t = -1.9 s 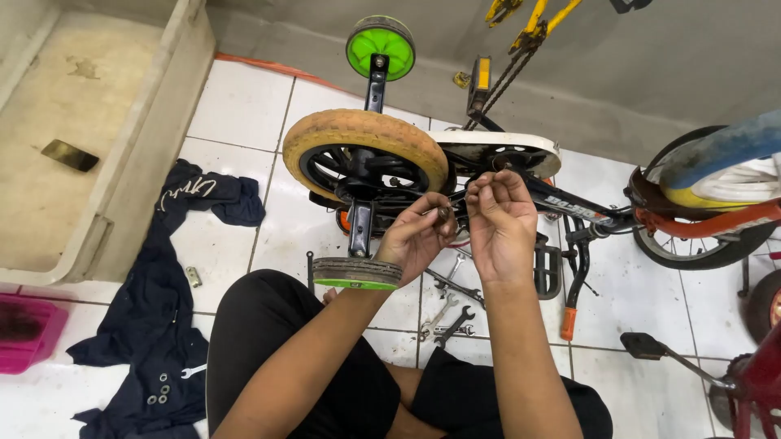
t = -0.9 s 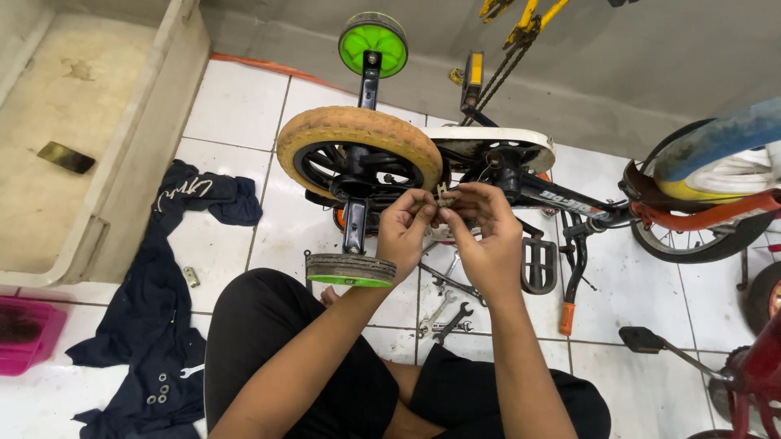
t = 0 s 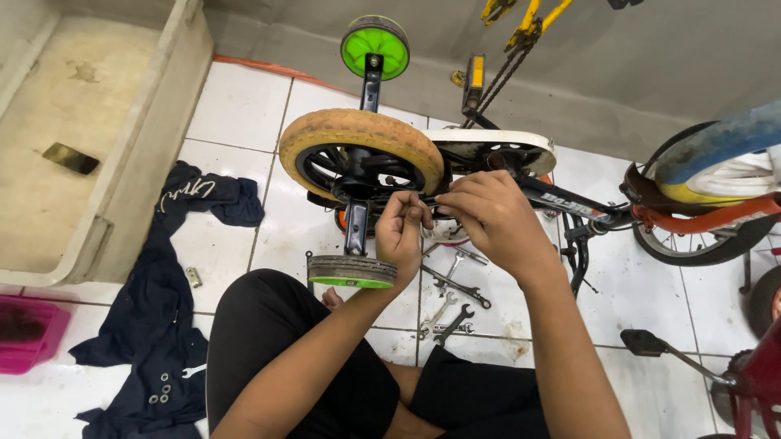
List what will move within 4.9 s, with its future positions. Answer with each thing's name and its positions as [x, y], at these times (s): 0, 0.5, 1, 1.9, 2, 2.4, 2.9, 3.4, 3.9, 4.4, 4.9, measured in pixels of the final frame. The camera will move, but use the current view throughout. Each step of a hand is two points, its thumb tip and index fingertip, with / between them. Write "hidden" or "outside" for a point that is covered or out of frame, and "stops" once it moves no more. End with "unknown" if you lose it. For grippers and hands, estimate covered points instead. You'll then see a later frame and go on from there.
black brake cable with metal end: [434, 201] [423, 174] [413, 178] [396, 180] stops
left hand: [414, 201]/[424, 210] [436, 259]/[432, 258] [319, 200]/[321, 207] [372, 194]/[375, 177] stops
right hand: [442, 204]/[441, 204] [434, 170]/[426, 176] [420, 175]/[417, 179] [408, 178]/[403, 184] [405, 179]/[402, 184] [403, 182]/[402, 186] [404, 179]/[400, 183] [403, 179]/[399, 183] [404, 182]/[398, 187] stops

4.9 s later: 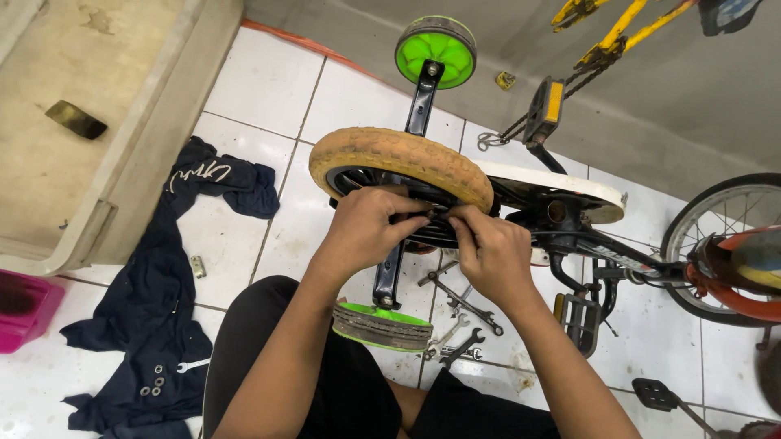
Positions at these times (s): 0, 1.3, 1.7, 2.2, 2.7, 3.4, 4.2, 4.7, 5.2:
left hand: [422, 223]/[429, 209] [418, 221]/[425, 208] [418, 223]/[425, 209] [418, 222]/[426, 208] [418, 224]/[426, 208] [418, 224]/[426, 210] [419, 224]/[426, 210] [418, 227]/[422, 213] [418, 248]/[421, 210]

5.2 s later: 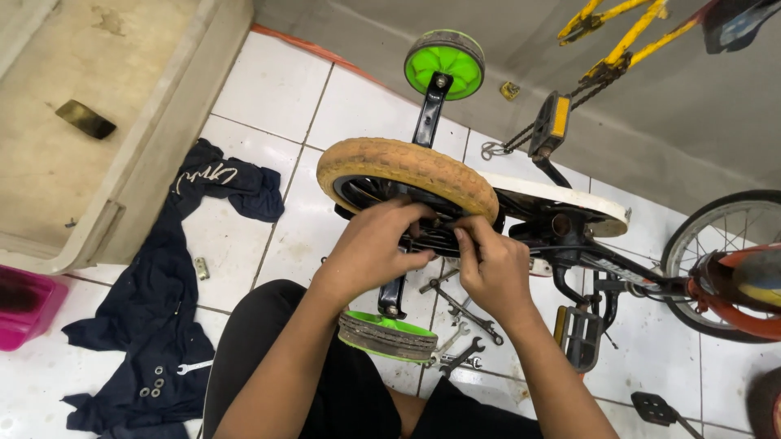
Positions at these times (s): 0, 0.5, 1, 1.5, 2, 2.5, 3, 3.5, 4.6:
left hand: [427, 257]/[430, 219] [420, 262]/[386, 231] [424, 268]/[422, 199] [410, 261]/[423, 210] [408, 264]/[426, 215] [407, 264]/[429, 220] stops

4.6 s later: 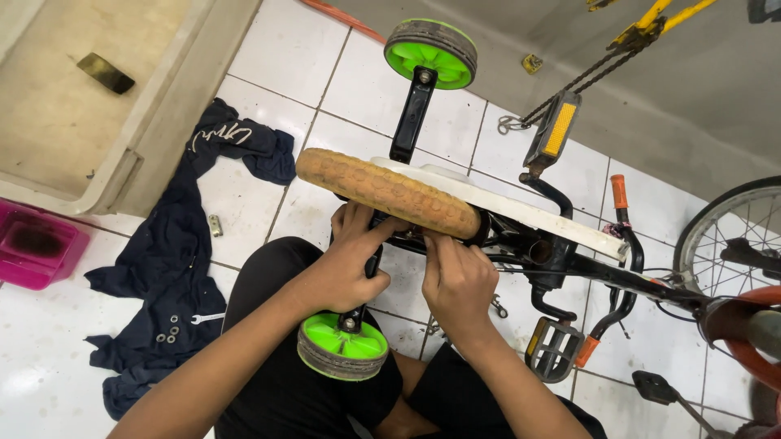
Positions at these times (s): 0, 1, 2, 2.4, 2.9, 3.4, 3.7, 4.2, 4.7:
black brake cable with metal end: [422, 233] [419, 233] hidden hidden hidden hidden hidden [437, 246] [432, 233]
left hand: [377, 276]/[407, 231] [400, 258]/[403, 207] [398, 245]/[402, 241] [404, 230]/[403, 227] [402, 231]/[400, 217] stops
right hand: [430, 236]/[428, 243] [424, 240]/[420, 237] [441, 259]/[425, 240] [440, 257]/[427, 236] [433, 252]/[424, 243] [449, 253]/[430, 241] [430, 237]/[420, 240] [442, 250]/[437, 249] [449, 248]/[446, 252]

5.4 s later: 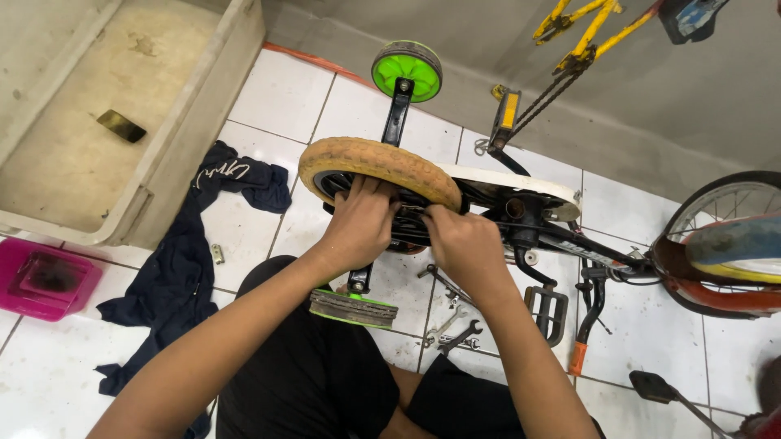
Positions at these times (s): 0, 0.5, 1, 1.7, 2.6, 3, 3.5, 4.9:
black brake cable with metal end: [423, 211] [453, 224] [451, 221] [452, 222] [458, 227] [460, 225] [460, 223] [457, 220]
right hand: [432, 219]/[434, 218] [485, 214]/[488, 221] [489, 208]/[480, 219] [493, 210]/[488, 214] [556, 221]/[552, 225] [552, 221]/[551, 225] [542, 215]/[538, 215] [544, 216]/[545, 218]

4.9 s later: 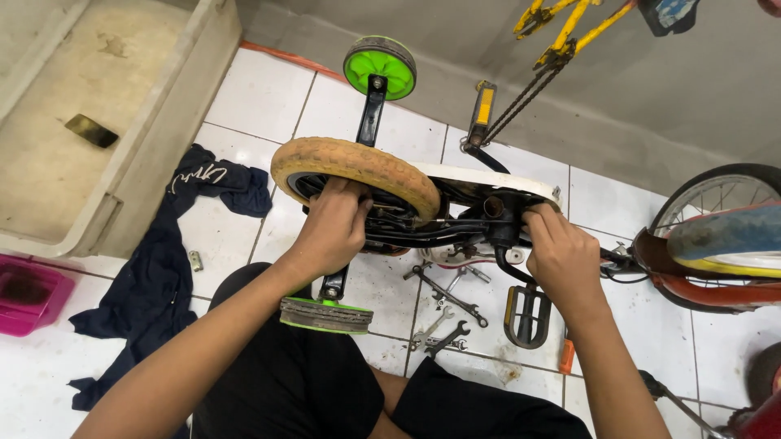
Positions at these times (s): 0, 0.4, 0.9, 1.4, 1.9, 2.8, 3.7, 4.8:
black brake cable with metal end: [439, 223] [439, 224] [438, 223] [429, 225] [416, 224] stops
right hand: [527, 217]/[528, 219] [526, 224]/[526, 224] [526, 222]/[527, 224] [440, 220]/[442, 213] [426, 231]/[425, 220] [414, 224]/[416, 222] [416, 221]/[411, 216] [426, 230]/[415, 222]

